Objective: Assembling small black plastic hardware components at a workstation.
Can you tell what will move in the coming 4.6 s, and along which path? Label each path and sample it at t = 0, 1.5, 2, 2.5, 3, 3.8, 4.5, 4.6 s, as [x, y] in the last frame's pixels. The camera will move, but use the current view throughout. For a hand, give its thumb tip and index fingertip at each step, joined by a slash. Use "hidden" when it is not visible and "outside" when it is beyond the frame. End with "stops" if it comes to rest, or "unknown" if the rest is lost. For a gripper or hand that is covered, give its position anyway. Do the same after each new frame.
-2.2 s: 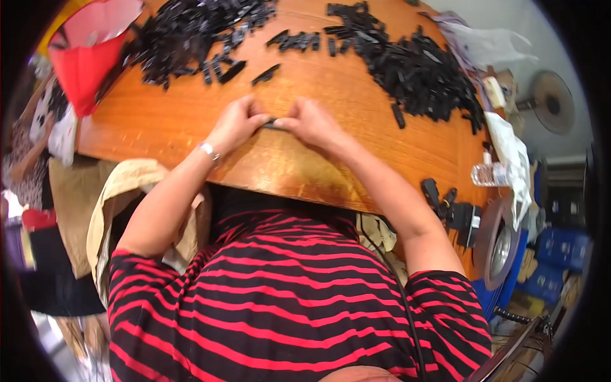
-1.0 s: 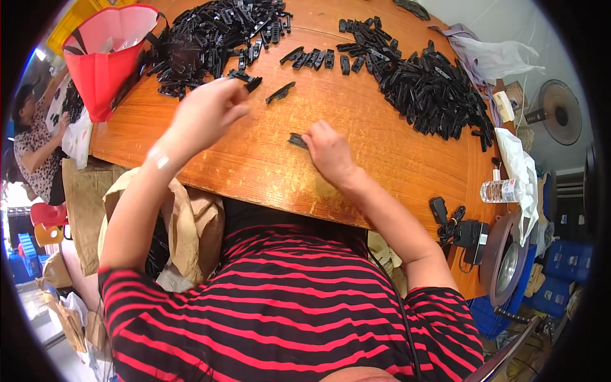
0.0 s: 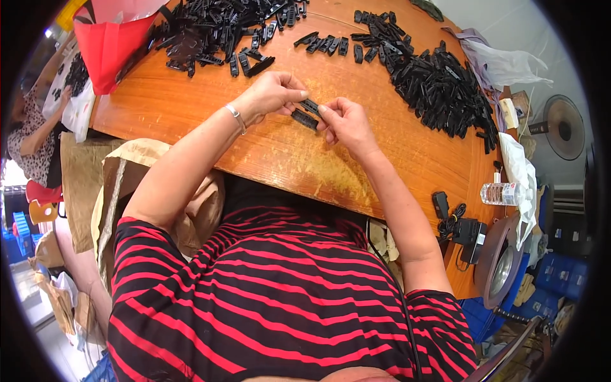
black plastic clip base: [305, 119] [311, 126] [312, 132] [188, 196] hidden hidden hidden hidden
black plastic clip lever: [310, 107] [312, 123] [312, 128] [187, 192] hidden hidden hidden hidden
black plastic clip base: [314, 45] [314, 45] [314, 45] [314, 45] [316, 57] [292, 105] [277, 123] [277, 123]
black plastic clip lever: [261, 66] [261, 66] [261, 66] [261, 66] [261, 66] [265, 67] [278, 114] [278, 115]
black plastic clip base: [326, 44] [326, 44] [326, 44] [326, 44] [334, 67] [346, 106] stops
black plastic clip base: [334, 46] [334, 46] [334, 46] [334, 46] [338, 66] [344, 97] [338, 99] [338, 99]
left hand: [308, 91]/[301, 92] [307, 113]/[293, 107] [318, 134]/[309, 133] [185, 203]/[181, 188] [156, 209]/[152, 192] [256, 78]/[249, 69] [269, 108]/[264, 110] [269, 109]/[263, 112]
right hand: [319, 107]/[322, 113] [318, 123]/[325, 125] [321, 138]/[322, 131] [307, 114]/[309, 105] [331, 58]/[323, 50] [298, 112]/[301, 103] [288, 110]/[293, 114] [287, 113]/[293, 118]

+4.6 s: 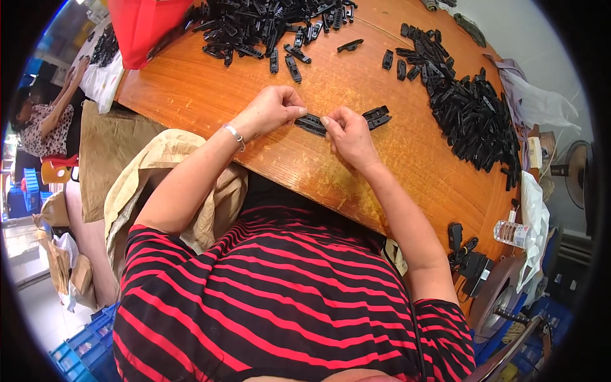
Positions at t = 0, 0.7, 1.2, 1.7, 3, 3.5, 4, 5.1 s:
black plastic clip base: [310, 127] [313, 129] [191, 186] hidden hidden hidden hidden hidden
black plastic clip lever: [313, 119] [313, 126] [194, 182] hidden hidden hidden hidden hidden
black plastic clip base: [378, 121] [378, 121] [377, 122] [329, 119] [314, 126] [316, 127] [255, 152] hidden
black plastic clip base: [376, 113] [376, 113] [375, 113] [362, 108] [362, 108] [362, 108] [359, 107] [315, 123]
black plastic clip lever: [293, 68] [293, 68] [293, 68] [293, 68] [317, 118] [316, 123] [256, 148] hidden
left hand: [305, 111]/[298, 112] [307, 116]/[295, 112] [176, 175]/[167, 171] [202, 135]/[197, 127] [310, 112]/[302, 112] [309, 114]/[299, 111] [229, 148]/[217, 140] [282, 70]/[277, 65]
right hand: [323, 118]/[328, 124] [323, 124]/[333, 127] [380, 122]/[384, 116] [337, 120]/[339, 115] [328, 120]/[332, 124] [324, 123]/[335, 124] [354, 120]/[364, 113] [319, 129]/[324, 117]

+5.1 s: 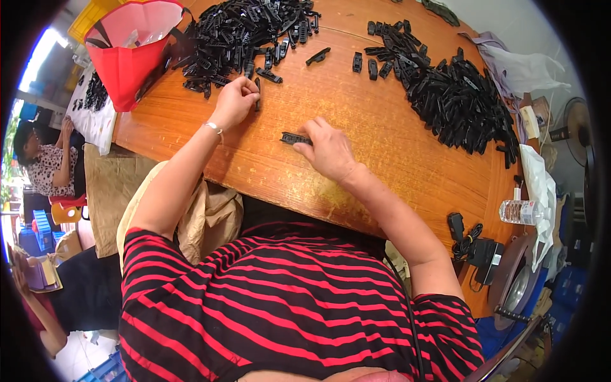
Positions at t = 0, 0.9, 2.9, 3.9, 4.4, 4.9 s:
black plastic clip lever: [257, 94] [300, 136] hidden hidden hidden hidden
black plastic clip base: [357, 62] [357, 62] [290, 124] [297, 124] stops
black plastic clip lever: [249, 69] [249, 69] [254, 76] [301, 114] [299, 121] [297, 125]
left hand: [259, 94]/[254, 89] [294, 128]/[287, 129] [254, 84]/[247, 78] [290, 109]/[288, 101] [293, 111]/[286, 112] [289, 119]/[281, 117]
right hand: [301, 144]/[304, 132] [310, 134]/[317, 136] [299, 131]/[302, 121] [308, 112]/[311, 118] [303, 120]/[310, 124] [304, 126]/[315, 127]

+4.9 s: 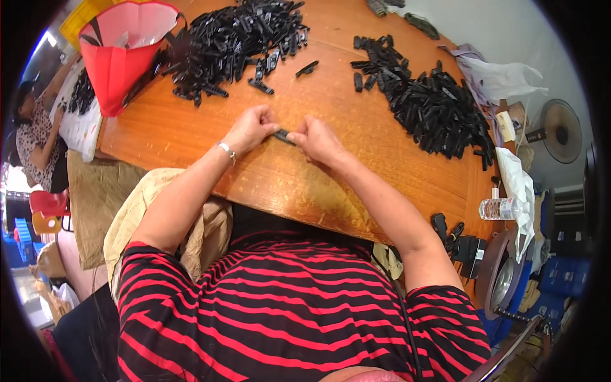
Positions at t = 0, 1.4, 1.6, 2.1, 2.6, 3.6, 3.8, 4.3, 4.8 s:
black plastic clip base: [358, 82] [295, 137] [294, 142] [297, 140] [300, 143] [298, 150] [294, 149] hidden hidden
black plastic clip lever: [261, 86] [260, 88] [264, 92] [291, 123] [300, 139] [299, 147] [294, 147] hidden hidden
left hand: [277, 128]/[269, 127] [252, 91]/[258, 81] [258, 94]/[259, 85] [298, 114]/[297, 120] [294, 134]/[287, 134] [294, 141]/[285, 138] [281, 146]/[277, 144] [173, 231]/[165, 219] [165, 220]/[149, 205]
right hand: [292, 135]/[302, 136] [303, 134]/[303, 129] [300, 139]/[304, 136] [309, 119]/[313, 110] [307, 137]/[315, 139] [304, 144]/[312, 147] [306, 143]/[308, 142] [304, 178]/[304, 178] [302, 186]/[303, 185]

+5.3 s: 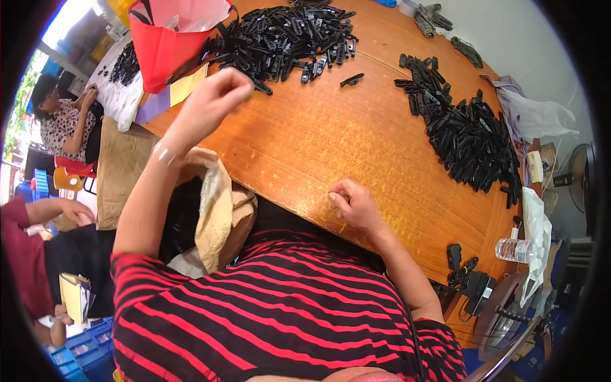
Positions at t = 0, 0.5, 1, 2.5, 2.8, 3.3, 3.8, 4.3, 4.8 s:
pile of black plastic clip bases: [465, 137] [465, 137] [465, 137] [464, 135] [462, 145] [445, 138] [424, 159] [422, 154] [414, 160]
bunch of black plastic clip levers: [253, 73] [285, 78] [309, 90] [317, 92] stops
left hand: [244, 94]/[244, 92] [295, 92]/[285, 71] [298, 95]/[299, 75] [299, 101]/[299, 87] [300, 102]/[301, 89] [293, 100]/[294, 89] [289, 101]/[291, 91] stops
right hand: [331, 194]/[332, 194] [332, 191]/[332, 192] [380, 146]/[380, 148] [384, 107]/[390, 97] [432, 88]/[443, 87] [415, 110]/[420, 101] [514, 161]/[518, 164] [495, 147]/[498, 152] [515, 197]/[517, 203]

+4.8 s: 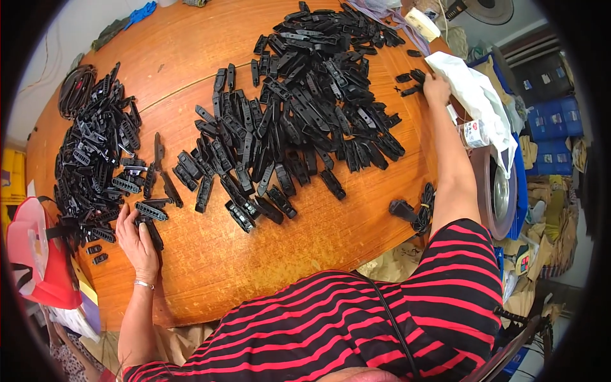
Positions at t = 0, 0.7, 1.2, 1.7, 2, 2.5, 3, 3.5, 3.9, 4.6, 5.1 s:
pile of black plastic clip bases: [298, 115] [301, 114] [293, 132] [292, 138] [294, 132] [291, 136] [290, 133] [284, 128] [289, 131] [291, 129] [287, 138]
left hand: [139, 223]/[134, 209] [140, 221]/[135, 208] [140, 225]/[135, 213] [140, 228]/[134, 215] [140, 226]/[136, 213] [140, 228]/[135, 217] [140, 228]/[134, 217] [140, 225]/[135, 213] [145, 226]/[138, 214] [146, 212]/[139, 202] [157, 213]/[152, 206]
right hand: [425, 71]/[431, 74] [345, 72]/[347, 64] [405, 39]/[411, 44] [373, 31]/[380, 30] [352, 51]/[356, 44] [348, 5]/[353, 4] [313, 15]/[319, 7] [301, 38]/[298, 31] outside [237, 63]/[236, 51] [232, 213]/[233, 203]

